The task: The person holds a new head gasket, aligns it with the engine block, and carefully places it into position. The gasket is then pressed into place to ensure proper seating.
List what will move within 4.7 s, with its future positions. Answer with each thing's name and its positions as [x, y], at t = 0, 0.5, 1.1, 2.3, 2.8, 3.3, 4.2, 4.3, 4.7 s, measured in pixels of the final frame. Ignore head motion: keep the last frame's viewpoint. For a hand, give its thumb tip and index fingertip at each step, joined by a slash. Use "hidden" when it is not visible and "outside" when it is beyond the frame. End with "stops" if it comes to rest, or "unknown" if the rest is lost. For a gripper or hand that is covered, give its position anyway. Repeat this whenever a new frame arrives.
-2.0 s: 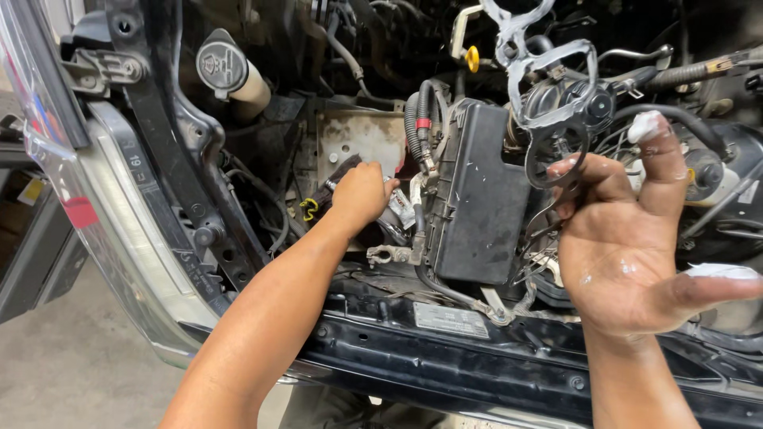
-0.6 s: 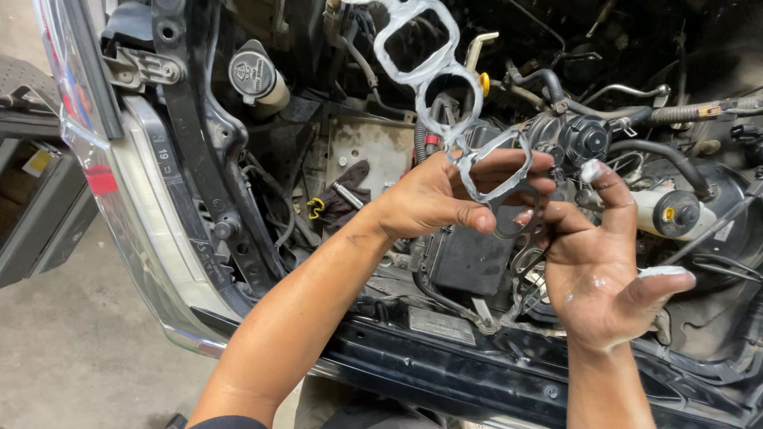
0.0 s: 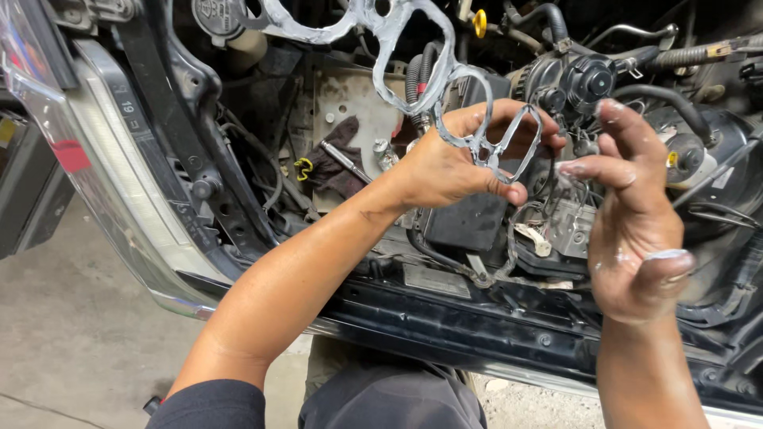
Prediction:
metal gasket coated with grey sealant: [432, 98] [466, 102] [462, 111] [477, 125] [505, 129] [505, 132] [466, 135] [459, 136] [450, 145]
left hand: [527, 204]/[549, 133] [536, 223]/[562, 153] [536, 221]/[567, 155] [540, 228]/[570, 157] [540, 251]/[573, 183] [537, 253]/[567, 191] [543, 239]/[562, 163] stops
right hand: [697, 247]/[569, 175] [680, 287]/[560, 187] [668, 312]/[552, 202] [649, 358]/[574, 240] [626, 327]/[581, 210] [635, 329]/[581, 219] [705, 359]/[579, 227] [721, 364]/[579, 231] [695, 366]/[580, 228]

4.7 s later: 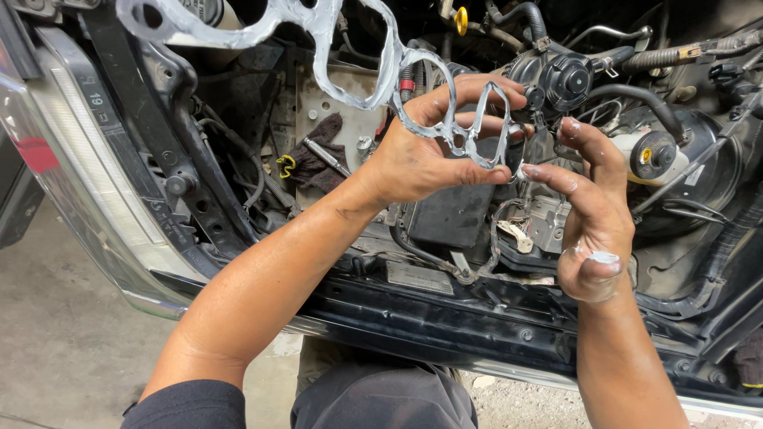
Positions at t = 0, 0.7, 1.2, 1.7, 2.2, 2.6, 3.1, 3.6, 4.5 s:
metal gasket coated with grey sealant: [411, 91] [428, 107] [436, 108] [430, 107] [415, 105] [414, 112] [434, 125] [456, 123] [469, 123]
left hand: [500, 182]/[510, 109] [506, 195]/[518, 127] [505, 206]/[521, 136] [503, 203]/[518, 134] [503, 191]/[511, 121] [505, 188]/[506, 115] [505, 224]/[529, 148] [509, 225]/[530, 153] [504, 234]/[529, 170]
right hand: [619, 266]/[532, 172] [665, 272]/[539, 192] [639, 277]/[545, 183] [613, 274]/[542, 184] [578, 294]/[569, 198] [599, 325]/[567, 213] [641, 347]/[585, 223] [616, 334]/[582, 206] [598, 291]/[541, 193]

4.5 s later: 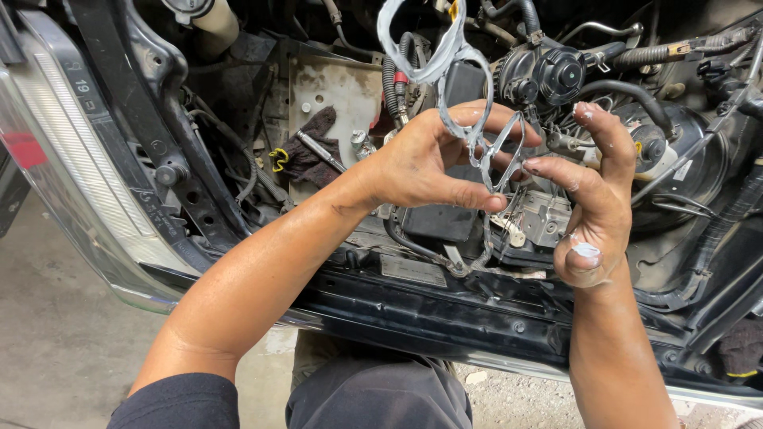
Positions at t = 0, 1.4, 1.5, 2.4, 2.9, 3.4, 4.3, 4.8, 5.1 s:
metal gasket coated with grey sealant: [463, 95] [470, 71] [477, 69] [481, 74] [459, 66] [434, 64] [432, 68] [440, 64] [438, 61]
left hand: [497, 207]/[522, 142] [497, 190]/[519, 128] [496, 192]/[522, 126] [493, 196]/[520, 129] [491, 174]/[508, 109] [489, 167]/[502, 92] [495, 167]/[508, 87] stops
right hand: [588, 254]/[533, 167] [599, 288]/[555, 181] [590, 287]/[555, 179] [577, 258]/[531, 165] [605, 265]/[537, 175] [609, 233]/[534, 156] [600, 240]/[532, 158] [595, 251]/[530, 173] [567, 247]/[525, 164]

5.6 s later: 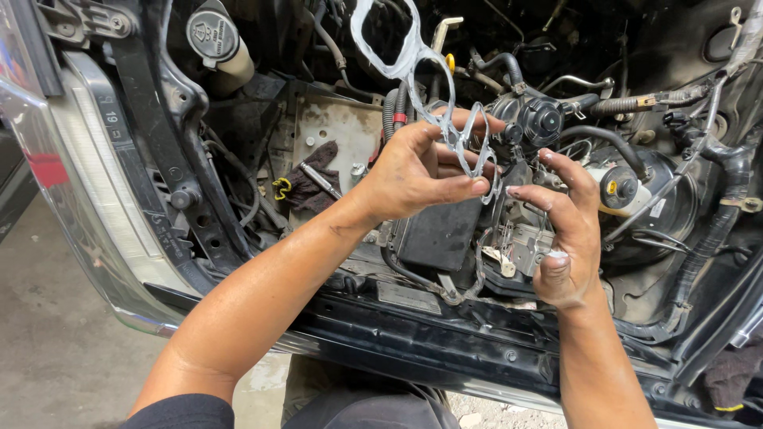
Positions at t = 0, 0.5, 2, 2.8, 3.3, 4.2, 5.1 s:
metal gasket coated with grey sealant: [432, 93] [450, 67] [443, 92] [456, 95] [453, 91] [436, 76] [417, 79]
left hand: [482, 188]/[495, 125] [479, 184]/[489, 126] [488, 193]/[501, 138] [490, 191]/[499, 136] [490, 193]/[503, 140] [488, 172]/[495, 113] [489, 172]/[505, 114]
right hand: [556, 258]/[516, 190] [506, 228]/[490, 173] [556, 246]/[520, 172] [566, 256]/[506, 187] [566, 246]/[518, 177] [527, 243]/[520, 189] [501, 236]/[541, 179]

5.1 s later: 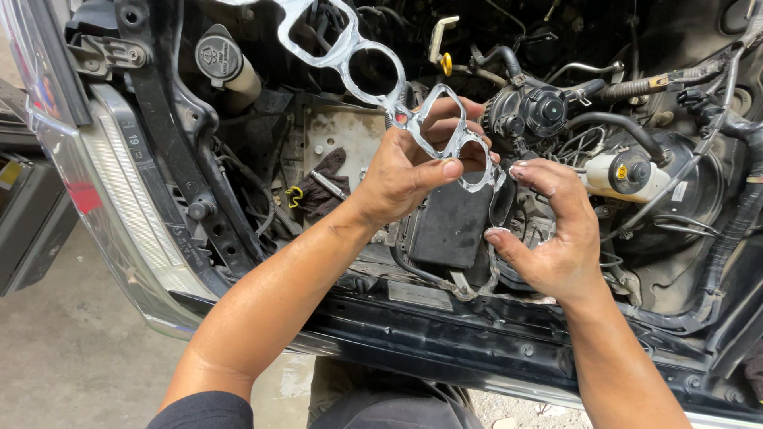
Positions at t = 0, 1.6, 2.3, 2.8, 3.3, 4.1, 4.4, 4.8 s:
left hand: [460, 170]/[475, 110] [453, 152]/[448, 110] [460, 154]/[465, 101] [462, 154]/[469, 98] [465, 152]/[470, 97] [474, 161]/[479, 109] [470, 157]/[477, 109] [472, 169]/[482, 111]
right hand: [484, 234]/[520, 173] [479, 222]/[490, 206] [499, 203]/[528, 164] [508, 200]/[530, 177] [518, 196]/[534, 190] [507, 215]/[508, 189] [506, 216]/[507, 201] [492, 237]/[538, 185]

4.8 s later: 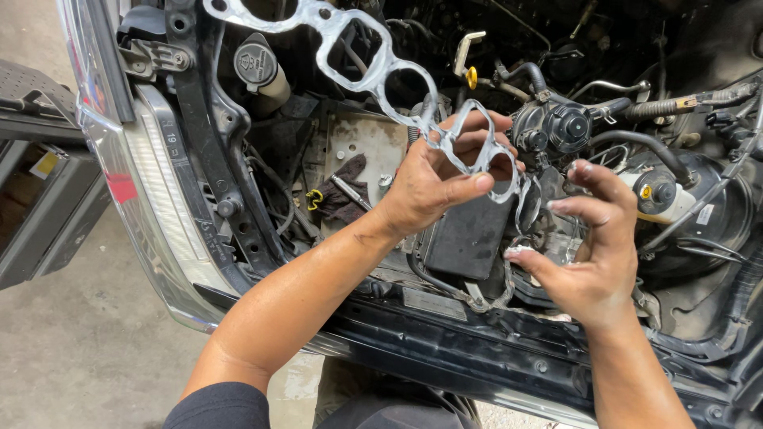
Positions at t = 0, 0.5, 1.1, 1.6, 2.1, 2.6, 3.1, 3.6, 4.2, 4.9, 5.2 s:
metal gasket coated with grey sealant: [410, 100] [432, 138] [434, 139] [408, 108] [410, 108] [406, 100] [406, 100] [410, 97] [406, 95] [395, 97] [390, 93]
left hand: [490, 185]/[502, 126] [498, 240]/[528, 181] [498, 241]/[524, 181] [490, 201]/[506, 139] [495, 199]/[508, 138] [492, 193]/[502, 132] [491, 182]/[497, 124] [488, 185]/[503, 128] [486, 180]/[499, 119] [478, 167]/[484, 115] [474, 159]/[475, 109]
right hand: [506, 255]/[557, 205] [517, 278]/[541, 181] [509, 273]/[530, 181] [539, 273]/[551, 198] [540, 263]/[545, 188] [522, 281]/[528, 199] [517, 288]/[513, 224] [550, 254]/[538, 196] [556, 256]/[534, 201] [513, 254]/[537, 234] [540, 230]/[545, 216]

